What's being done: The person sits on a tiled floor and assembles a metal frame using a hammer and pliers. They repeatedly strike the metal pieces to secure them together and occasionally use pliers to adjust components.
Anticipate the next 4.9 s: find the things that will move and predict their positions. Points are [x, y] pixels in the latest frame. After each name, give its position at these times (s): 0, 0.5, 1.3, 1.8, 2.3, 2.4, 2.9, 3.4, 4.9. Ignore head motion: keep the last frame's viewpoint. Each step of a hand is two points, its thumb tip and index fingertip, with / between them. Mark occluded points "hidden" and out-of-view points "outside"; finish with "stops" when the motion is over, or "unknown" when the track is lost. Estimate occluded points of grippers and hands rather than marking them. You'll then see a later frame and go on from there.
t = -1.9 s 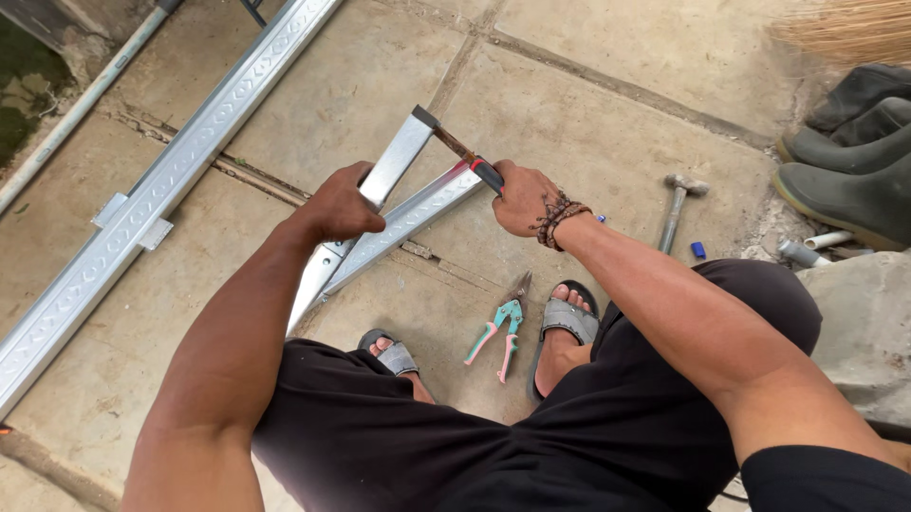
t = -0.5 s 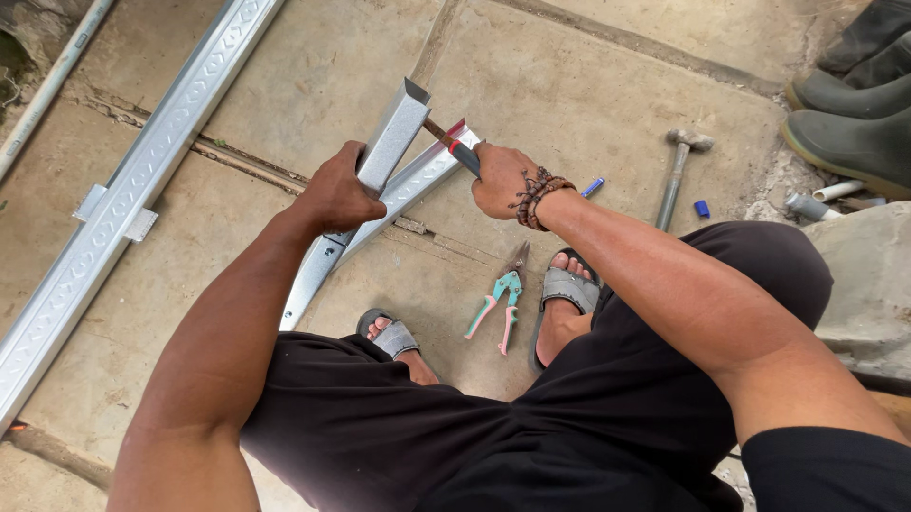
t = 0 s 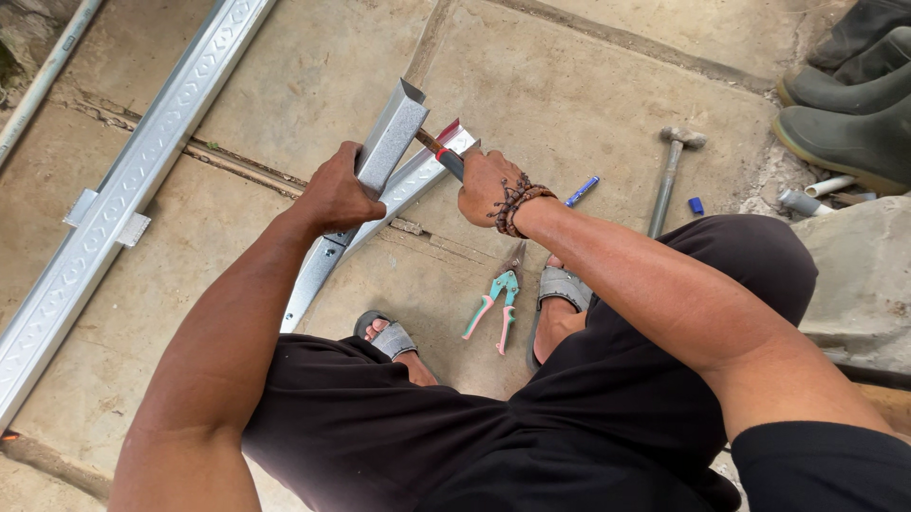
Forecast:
short metal channel with screws: [325, 257] [318, 257] [294, 261] [309, 265] [309, 262] [303, 258] [302, 261] stops
left hand: [380, 211]/[361, 154] [367, 215]/[354, 157] [330, 219]/[347, 189] [356, 214]/[346, 158] [360, 214]/[351, 156] [350, 212]/[354, 160] [345, 215]/[357, 169] [363, 220]/[356, 159] [360, 222]/[359, 172]
right hand: [471, 191]/[476, 167] [474, 199]/[470, 191] [476, 191]/[464, 164] [486, 193]/[470, 169] [473, 183]/[470, 160] [477, 184]/[472, 163] [479, 186]/[463, 159] [483, 181]/[475, 149] [477, 198]/[478, 182]

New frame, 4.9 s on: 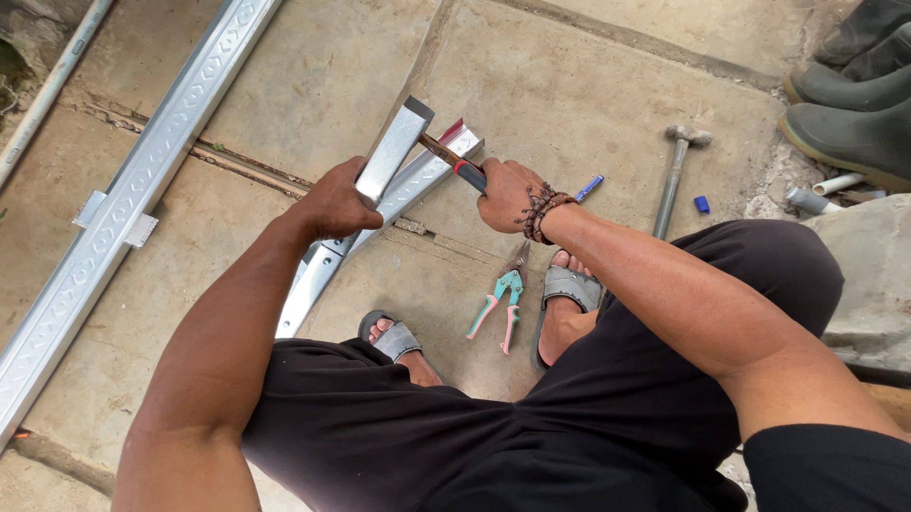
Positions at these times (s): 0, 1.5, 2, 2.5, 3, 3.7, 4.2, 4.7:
short metal channel with screws: [323, 265] [315, 271] [325, 267] [326, 256] [324, 253] [323, 257] [315, 257] [311, 247]
red and black pliers: [460, 165] [468, 165] [461, 175] [461, 162] [455, 160] [445, 177] [442, 177] [436, 176]
left hand: [374, 223]/[373, 174] [365, 234]/[374, 209] [386, 213]/[384, 201] [366, 204]/[361, 190] [368, 211]/[371, 197] [368, 218]/[370, 197] [365, 212]/[362, 196] [357, 203]/[354, 190]
right hand: [490, 199]/[491, 183] [488, 190]/[469, 143] [478, 194]/[468, 163] [486, 189]/[484, 170] [469, 184]/[457, 147] [459, 198]/[457, 174] [452, 194]/[459, 179] [446, 202]/[451, 175]

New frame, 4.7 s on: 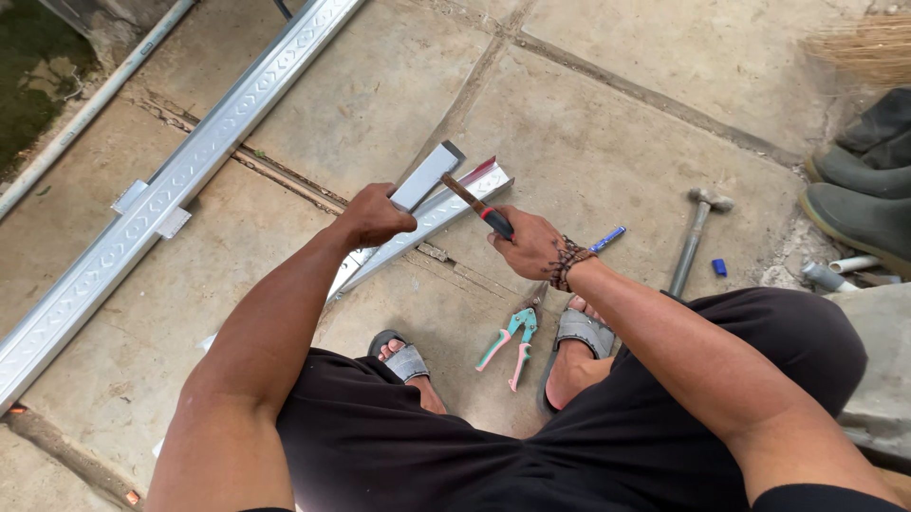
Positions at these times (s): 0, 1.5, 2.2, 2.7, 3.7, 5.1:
short metal channel with screws: [354, 263] [427, 197] [371, 267] [382, 259] stops
left hand: [405, 228]/[402, 215] [422, 237]/[408, 221] [422, 237]/[418, 226] [421, 226]/[416, 216] [431, 229]/[415, 211] [428, 235]/[424, 220]

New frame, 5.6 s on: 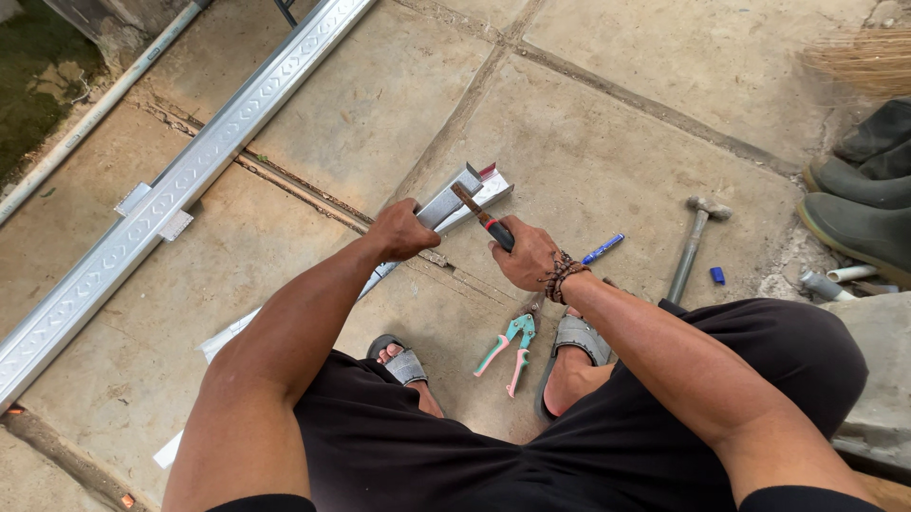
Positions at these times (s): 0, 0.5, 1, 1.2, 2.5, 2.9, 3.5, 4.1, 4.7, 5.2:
short metal channel with screws: [380, 272] [380, 269] [374, 269] [375, 272] [371, 273] [369, 278] [377, 274] [473, 203] [590, 155] [585, 157]
red and black pliers: [488, 222] [505, 218] [501, 209] [502, 206] [531, 231] [508, 233] [504, 220] [674, 195] [679, 190] [665, 151]
left hand: [431, 244]/[419, 222] [432, 244]/[430, 228] [428, 241]/[420, 222] [430, 243]/[423, 224] [416, 240]/[411, 239] [424, 253]/[427, 234] [429, 247]/[420, 223] [465, 232]/[453, 225] [583, 167]/[570, 166] [584, 175]/[567, 158]
right hand: [493, 246]/[501, 232] [507, 246]/[506, 208] [510, 239]/[514, 197] [509, 235]/[512, 196] [534, 256]/[541, 250] [513, 258]/[516, 217] [504, 246]/[511, 236] [667, 234]/[655, 214] [636, 264]/[656, 241] [613, 224]/[620, 196]

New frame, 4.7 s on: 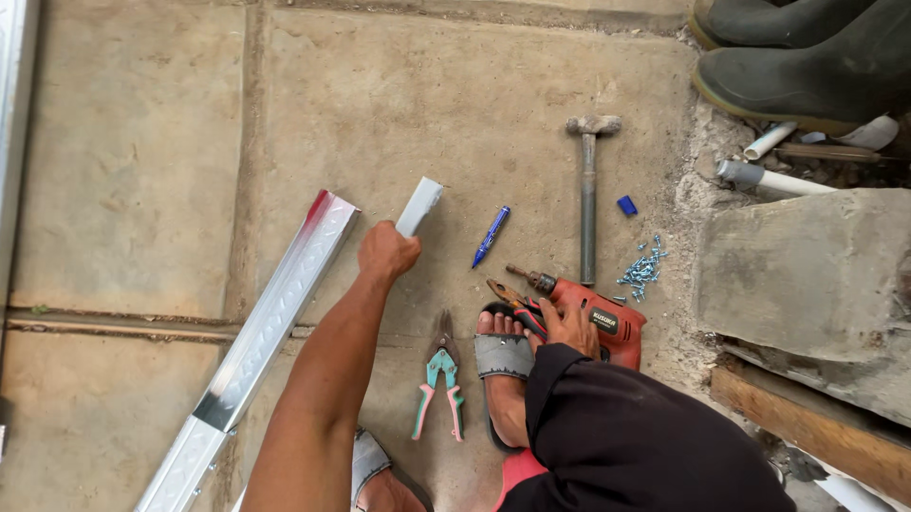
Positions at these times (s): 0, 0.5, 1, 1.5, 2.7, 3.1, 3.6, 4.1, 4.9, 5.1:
short metal channel with screws: [414, 212] [408, 222] [391, 217] [383, 212] [379, 208] [374, 209] stops
red and black pliers: [522, 307] [470, 305] [433, 303] stops
hammer: [588, 199] [588, 199] [589, 213] [533, 223] [443, 224] [436, 225] [438, 219] [429, 227] [437, 211] [433, 219]
left hand: [410, 239]/[398, 234] [415, 251]/[387, 230] [384, 272]/[367, 242] [383, 267]/[359, 238] [378, 266]/[354, 238] [377, 270]/[347, 238] [369, 267]/[342, 238] stops
right hand: [526, 336]/[539, 293] [473, 318]/[468, 279] [569, 226]/[608, 205] [508, 239]/[524, 253] [422, 236]/[443, 236] [419, 245]/[441, 245] [420, 240]/[441, 243] [418, 249]/[438, 250] [425, 237]/[444, 238] [422, 238]/[441, 237]

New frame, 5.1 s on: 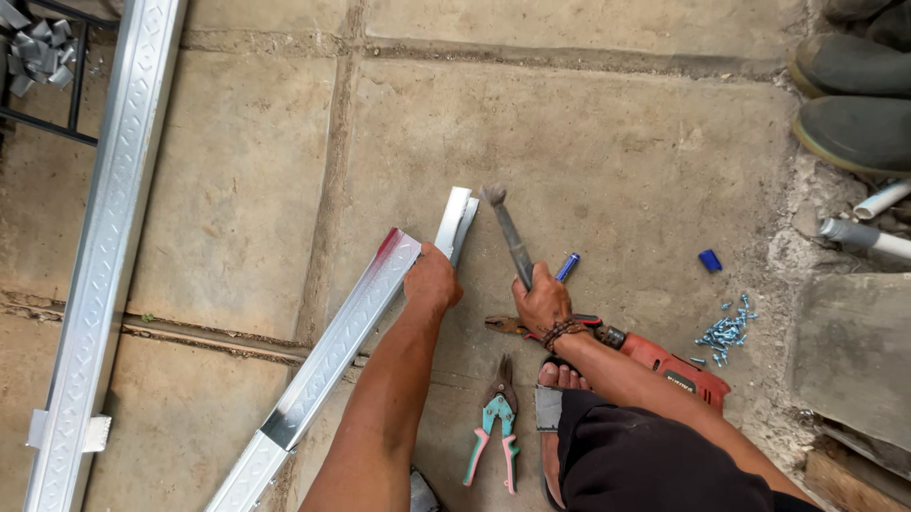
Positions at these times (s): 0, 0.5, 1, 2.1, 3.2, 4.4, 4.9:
short metal channel with screws: [454, 229] [452, 228] [455, 229] [443, 242] outside [452, 217] [475, 236]
hammer: [514, 242] [509, 241] [520, 234] [573, 250] [670, 322] hidden hidden
left hand: [449, 286]/[425, 255] [452, 288]/[424, 257] [453, 285]/[426, 255] [438, 286]/[412, 250] [482, 408]/[483, 381] [531, 382]/[496, 365] [505, 356]/[489, 335]
right hand: [509, 261]/[528, 262] [508, 271]/[525, 269] [515, 257]/[534, 256] [554, 258]/[564, 270] [505, 413]/[493, 359] [507, 312]/[491, 333] [493, 292]/[471, 296]

